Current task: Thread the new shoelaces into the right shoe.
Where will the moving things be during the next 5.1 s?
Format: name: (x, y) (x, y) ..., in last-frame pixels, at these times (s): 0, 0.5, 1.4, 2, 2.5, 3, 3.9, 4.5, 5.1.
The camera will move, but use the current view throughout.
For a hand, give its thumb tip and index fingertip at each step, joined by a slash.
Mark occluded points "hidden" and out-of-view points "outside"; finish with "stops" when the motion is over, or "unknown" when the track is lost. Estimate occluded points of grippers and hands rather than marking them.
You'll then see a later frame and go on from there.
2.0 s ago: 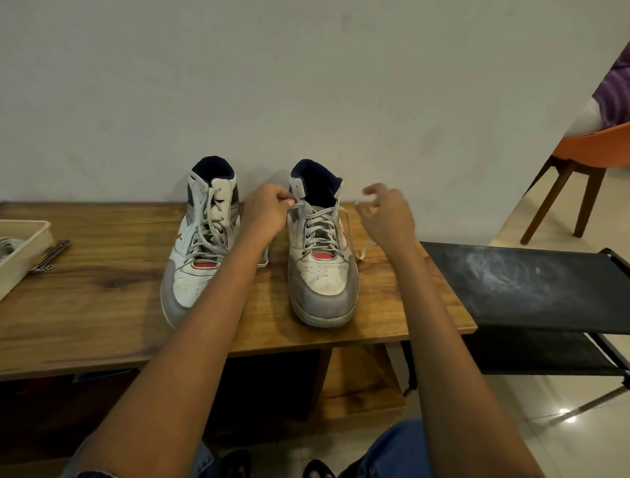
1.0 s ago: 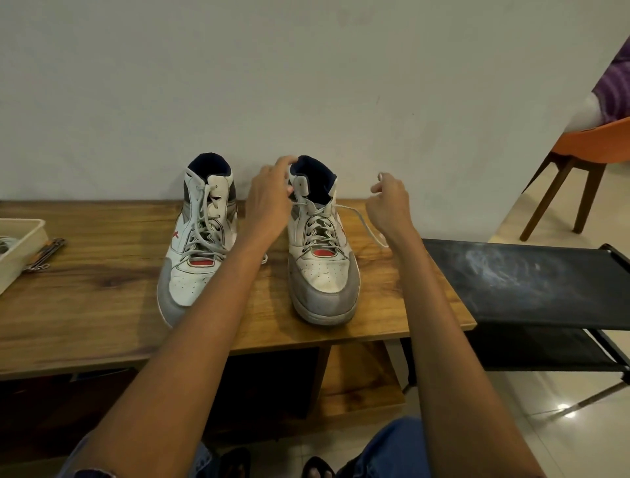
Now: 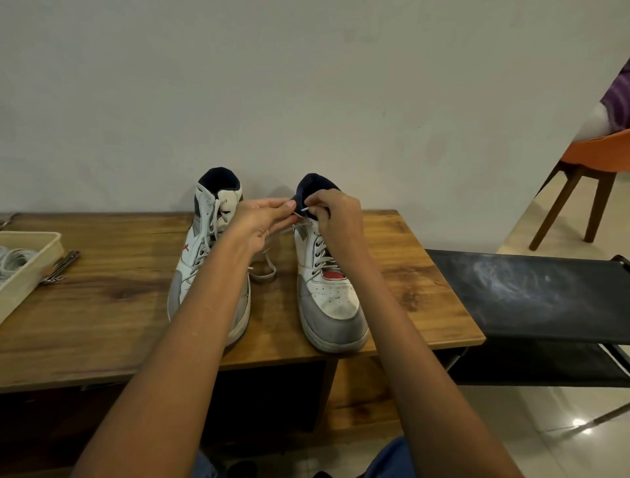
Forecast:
left hand: (296, 208)/(295, 203) (296, 205)/(302, 206) (272, 178)/(287, 184) (289, 184)/(297, 193) (280, 187)/(283, 163) (306, 200)/(308, 184) (337, 196)/(345, 190) (325, 186)/(326, 183) (335, 197)/(333, 192)
right hand: (315, 204)/(308, 201) (318, 204)/(308, 193) (355, 205)/(340, 199) (365, 204)/(344, 197) (360, 203)/(342, 198) (340, 180)/(339, 174) (337, 191)/(335, 194) (336, 195)/(341, 203) (348, 205)/(347, 207)

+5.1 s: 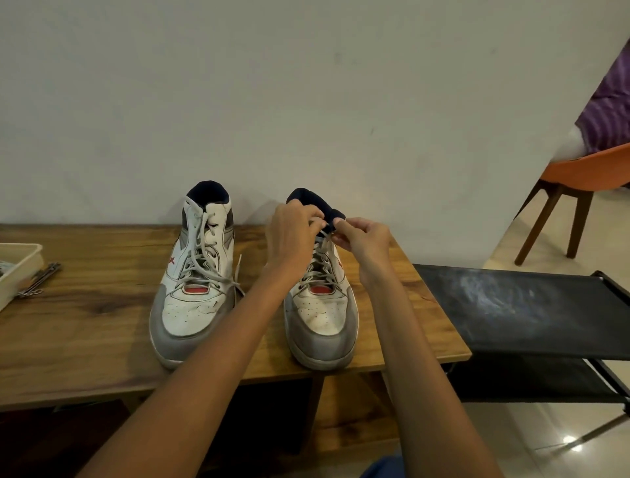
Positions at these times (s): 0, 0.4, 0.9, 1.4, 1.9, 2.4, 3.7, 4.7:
left hand: (323, 212)/(321, 207) (326, 209)/(325, 205) (326, 211)/(327, 213) (329, 211)/(330, 209) (301, 197)/(303, 193) (312, 203)/(305, 201) (274, 210)/(274, 215) (309, 196)/(315, 186)
right hand: (336, 219)/(335, 221) (334, 220)/(330, 222) (336, 220)/(331, 222) (345, 215)/(335, 222) (445, 189)/(434, 190) (487, 185)/(458, 193) (367, 214)/(369, 218) (323, 203)/(313, 198)

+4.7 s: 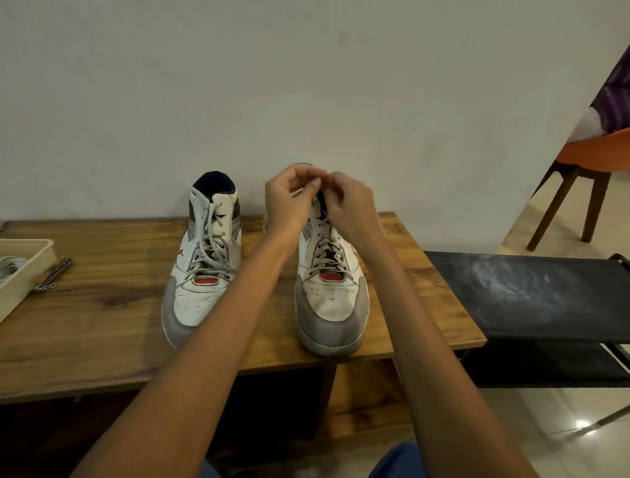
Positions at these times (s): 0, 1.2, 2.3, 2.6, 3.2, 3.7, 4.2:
left hand: (316, 184)/(322, 173) (297, 204)/(305, 196) (329, 197)/(329, 189) (322, 191)/(322, 184) (322, 183)/(325, 178) (320, 191)/(323, 185) (319, 194)/(322, 190)
right hand: (331, 190)/(320, 185) (343, 171)/(328, 189) (384, 126)/(381, 115) (346, 169)/(358, 151) (313, 206)/(323, 193) (345, 194)/(344, 187) (460, 150)/(436, 180)

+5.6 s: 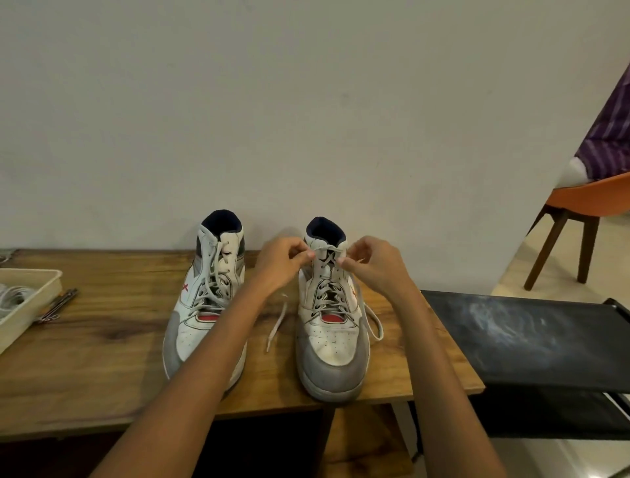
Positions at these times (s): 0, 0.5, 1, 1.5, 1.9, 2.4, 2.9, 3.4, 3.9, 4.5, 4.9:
left hand: (315, 253)/(314, 256) (295, 256)/(299, 262) (322, 243)/(329, 232) (324, 235)/(330, 230) (335, 241)/(330, 231) (333, 246)/(330, 237) (330, 236)/(329, 231) (334, 241)/(328, 242) (330, 244)/(325, 247) (314, 256)/(312, 254) (319, 253)/(319, 248)
right hand: (336, 257)/(347, 254) (360, 263)/(359, 269) (349, 236)/(339, 235) (340, 240)/(337, 232) (331, 239)/(330, 236) (338, 229)/(332, 237) (333, 240)/(326, 235) (345, 246)/(340, 246) (339, 252)/(339, 249) (353, 270)/(355, 272) (328, 281)/(340, 276)

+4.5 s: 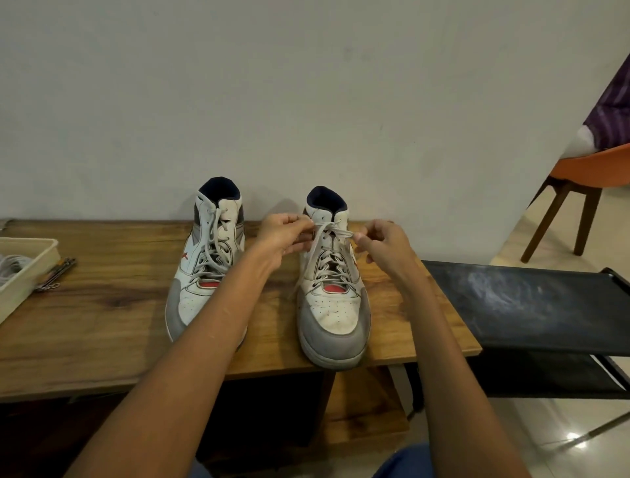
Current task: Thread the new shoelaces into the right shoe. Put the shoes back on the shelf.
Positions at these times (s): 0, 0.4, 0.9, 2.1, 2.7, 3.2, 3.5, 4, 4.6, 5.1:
white and grey high-top sneaker: (333, 284) (333, 284) (333, 284) (321, 277) (289, 260) (300, 229) (272, 261) (291, 259) (478, 269) (514, 298)
white and grey high-top sneaker: (207, 270) (207, 270) (207, 270) (218, 276) (236, 268) (276, 287) (344, 267) (359, 267) (538, 253) (565, 305)
white shoelace: (330, 256) (331, 261) (331, 258) (295, 234) stops
left hand: (315, 224)/(313, 221) (320, 220)/(320, 215) (305, 227)/(309, 230) (236, 226)/(224, 210) (208, 168)/(205, 168) (217, 189)/(239, 187) (279, 237)/(269, 238) (307, 286)/(305, 269) (512, 259)/(494, 253) (556, 315)/(546, 308)
right hand: (355, 237)/(357, 239) (329, 248)/(342, 243) (359, 238)/(359, 241) (308, 225)/(316, 209) (246, 189)/(263, 196) (236, 214)/(229, 214) (300, 236)/(293, 243) (333, 283)/(355, 269) (519, 242)/(547, 247) (567, 321)/(600, 324)

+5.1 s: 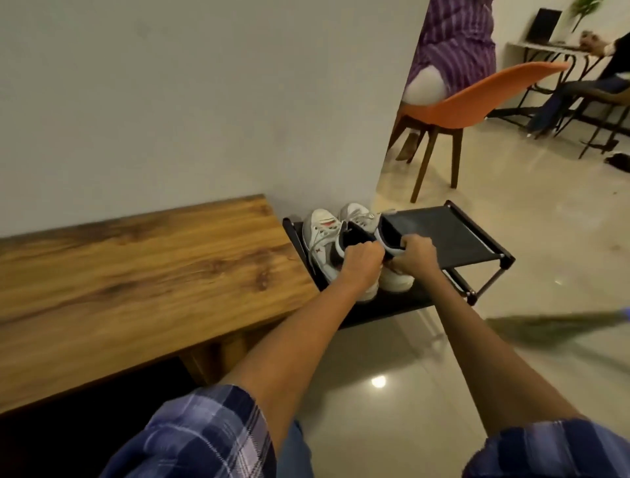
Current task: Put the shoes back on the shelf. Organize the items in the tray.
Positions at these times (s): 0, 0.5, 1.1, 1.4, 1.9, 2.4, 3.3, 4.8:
white and grey high-top sneaker: (337, 251) (333, 253) (279, 258) hidden hidden hidden hidden hidden
left hand: (378, 256)/(374, 251) (373, 253)/(365, 233) outside outside outside outside outside outside
right hand: (391, 257)/(406, 257) (379, 257)/(396, 237) (50, 200)/(37, 178) outside outside outside outside outside

